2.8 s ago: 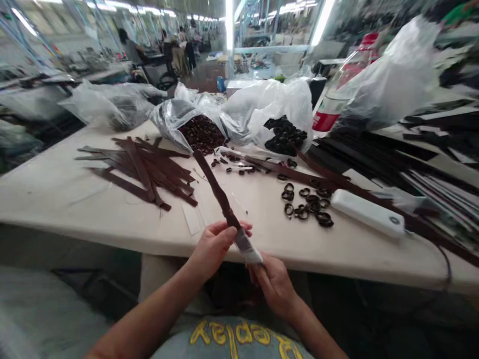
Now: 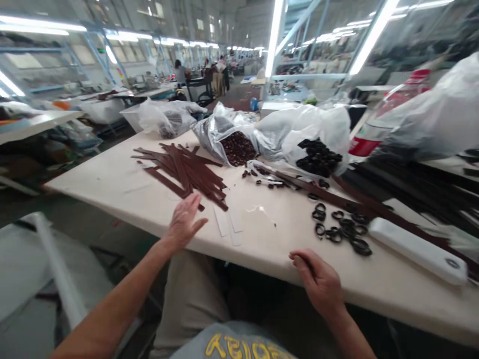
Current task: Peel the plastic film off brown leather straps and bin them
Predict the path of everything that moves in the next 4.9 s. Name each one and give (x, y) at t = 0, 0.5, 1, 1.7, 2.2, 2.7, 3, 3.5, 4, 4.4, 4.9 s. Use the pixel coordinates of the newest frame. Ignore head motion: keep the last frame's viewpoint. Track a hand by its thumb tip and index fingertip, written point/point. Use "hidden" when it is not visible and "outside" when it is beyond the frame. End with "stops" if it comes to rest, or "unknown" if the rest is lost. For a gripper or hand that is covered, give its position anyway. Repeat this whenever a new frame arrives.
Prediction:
brown leather strap: (359, 209) (359, 209) (359, 209) (383, 217) (365, 270) (359, 266) (356, 264) (354, 269) (347, 289) (329, 280) (338, 263)
translucent plastic film sleeve: hidden hidden hidden hidden hidden hidden (271, 167) (271, 165) (311, 279) (369, 323) (366, 302)
left hand: (207, 217)/(202, 196) (270, 235)/(267, 215) (280, 246)/(284, 230) (264, 236)/(268, 236) (278, 245)/(282, 228) (337, 260)/(340, 269) (294, 177)/(296, 175) (297, 167)/(295, 169) (310, 207)/(321, 210) (318, 219)/(317, 211) (346, 310)/(336, 310)
right hand: (297, 259)/(292, 257) (294, 259)/(288, 257) (294, 262)/(289, 261) (374, 205)/(382, 204) (381, 253)/(377, 250) unknown

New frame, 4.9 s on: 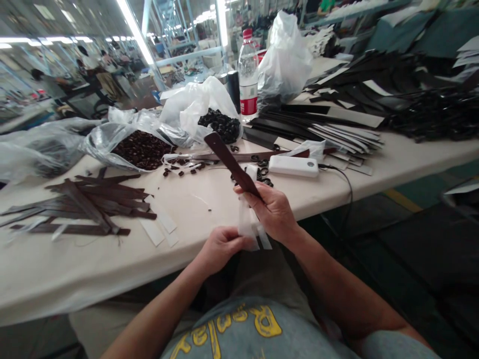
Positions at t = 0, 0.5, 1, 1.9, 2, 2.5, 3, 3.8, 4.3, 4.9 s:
brown leather strap: (258, 204) (269, 245) (264, 247) (243, 243) (244, 247) (241, 240) (238, 233) (234, 234) (235, 240) (235, 251)
translucent plastic film sleeve: (251, 225) (253, 211) (257, 215) (219, 217) (218, 217) (195, 202) (207, 200) (234, 233) (238, 243) (237, 253)
left hand: (253, 238)/(253, 242) (217, 192)/(221, 196) (241, 213)/(242, 216) (239, 239)/(243, 230) (228, 225)/(231, 218) (232, 220)/(236, 218) (237, 227)/(240, 225) (225, 225)/(230, 222) (231, 233)/(232, 230) (191, 225)/(200, 229)
right hand: (245, 192)/(236, 191) (267, 247)/(270, 263) (260, 249)/(266, 267) (245, 253)/(247, 269) (246, 252)/(247, 267) (244, 247)/(246, 263) (242, 244)/(245, 259) (243, 247)/(245, 260) (243, 250)/(245, 262) (245, 264)/(253, 272)

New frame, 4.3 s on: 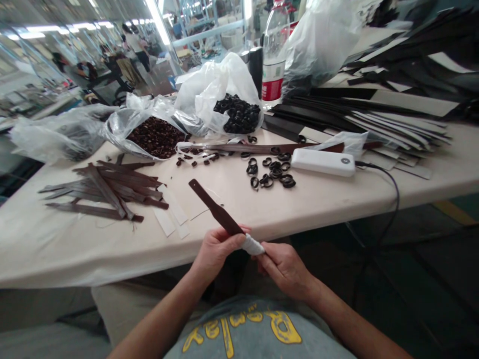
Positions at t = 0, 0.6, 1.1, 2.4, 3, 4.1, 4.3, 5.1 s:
brown leather strap: (251, 244) (250, 256) (262, 259) (257, 250) (265, 240) (273, 215) (273, 212) (240, 223)
translucent plastic film sleeve: (253, 245) (251, 256) (268, 261) hidden hidden hidden hidden hidden
small brown leather loop: hidden hidden hidden hidden hidden hidden (190, 161) (229, 216)
left hand: (245, 234)/(247, 230) (202, 221)/(211, 225) (214, 230)/(225, 230) (262, 242)/(249, 256) (266, 228)/(256, 243) (184, 173)/(186, 175) (195, 165)/(195, 162) (226, 213)/(229, 208)
right hand: (257, 253)/(258, 265) (259, 269)/(267, 277) (281, 263)/(275, 259) (256, 256)/(260, 261) (268, 243)/(267, 245) (270, 217)/(270, 220) (269, 216)/(269, 222) (241, 225)/(247, 238)

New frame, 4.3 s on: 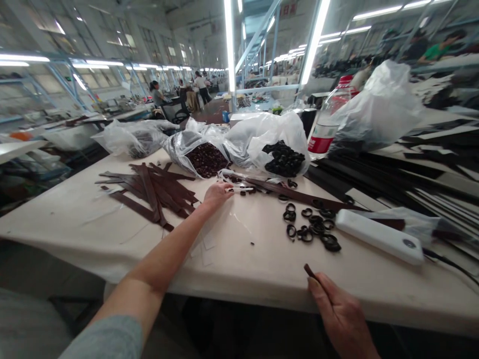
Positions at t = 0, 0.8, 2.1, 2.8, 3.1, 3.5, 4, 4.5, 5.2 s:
brown leather strap: (313, 276) (280, 278) (278, 295) (278, 314) (274, 308) (270, 302) (273, 307) (398, 292) (295, 348)
translucent plastic film sleeve: hidden hidden hidden hidden hidden hidden hidden (327, 328) (278, 342)
small brown leather loop: (229, 188) (268, 264) (281, 297) (271, 297) (276, 305) (277, 306) (281, 313) (426, 312) hidden
left hand: (233, 193)/(234, 190) (268, 261)/(268, 255) (288, 314)/(277, 295) (271, 298)/(263, 285) (282, 317)/(271, 297) (288, 323)/(277, 302) (288, 323)/(281, 304) outside/(314, 321) (251, 337)/(262, 332)
right hand: (310, 280)/(305, 285) (282, 282)/(285, 299) (287, 310)/(281, 321) (274, 327)/(278, 334) (272, 319)/(275, 328) (267, 311)/(270, 314) (273, 316)/(278, 323) (393, 307)/(376, 313) outside

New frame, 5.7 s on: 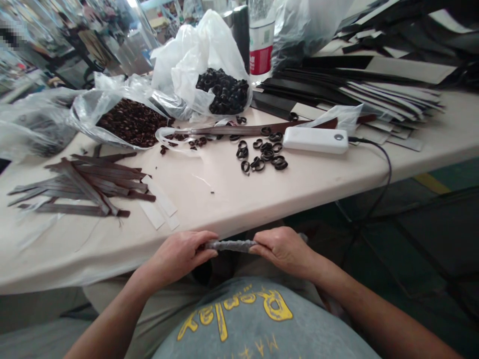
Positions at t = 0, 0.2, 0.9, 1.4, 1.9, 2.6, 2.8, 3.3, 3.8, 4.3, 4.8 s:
brown leather strap: (243, 246) (242, 242) (232, 243) (233, 238) (244, 229) (285, 174) (285, 174) (228, 213) (226, 217) (229, 220) (233, 221)
small brown leather loop: hidden hidden hidden hidden hidden (162, 147) (163, 152) (210, 211) (218, 215) (225, 220) (231, 218)
left hand: (213, 250)/(217, 243) (194, 243)/(197, 237) (223, 238)/(228, 226) (231, 234)/(226, 248) (225, 226)/(224, 237) (167, 151)/(170, 147) (167, 152)/(166, 149) (210, 216)/(208, 203) (217, 216)/(220, 208) (227, 215)/(225, 222) (231, 224)/(234, 214)
right hand: (250, 247)/(262, 253) (260, 243)/(272, 254) (230, 247)/(239, 251) (232, 240)/(241, 246) (246, 231)/(247, 238) (280, 177)/(275, 180) (280, 177)/(274, 177) (227, 217)/(232, 225) (227, 222)/(231, 226) (229, 225)/(236, 228) (230, 225)/(231, 231)

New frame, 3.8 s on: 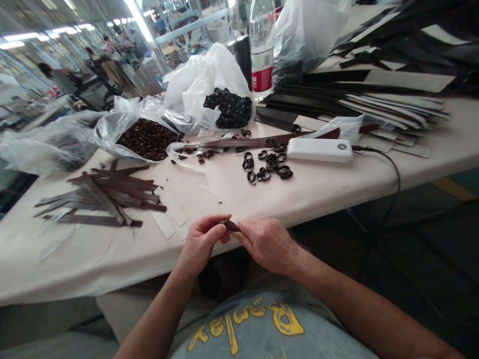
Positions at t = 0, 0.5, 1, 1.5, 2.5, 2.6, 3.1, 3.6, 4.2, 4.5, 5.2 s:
brown leather strap: (234, 227) (237, 230) (240, 231) (238, 234) (231, 237) (229, 235) (234, 242) (233, 245) (230, 242) (234, 245) (236, 243)
small brown leather loop: (226, 225) (233, 230) (238, 228) (234, 231) (238, 238) (237, 238) (225, 236) (238, 246) (238, 244) (234, 243) (224, 237)
left hand: (226, 226)/(228, 219) (235, 225)/(233, 232) (239, 234)/(241, 224) (230, 234)/(231, 228) (236, 243)/(237, 235) (233, 240)/(234, 233) (224, 239)/(224, 230) (236, 250)/(238, 242) (239, 249)/(239, 240) (236, 247)/(235, 240) (222, 240)/(223, 229)
right hand: (235, 232)/(239, 236) (237, 235)/(243, 238) (238, 235)/(239, 241) (232, 240)/(235, 239) (235, 245)/(230, 246) (233, 245)/(230, 243) (238, 253)/(243, 253) (234, 256)/(235, 255) (236, 253)/(237, 252) (237, 256)/(239, 253) (246, 255)/(252, 258)

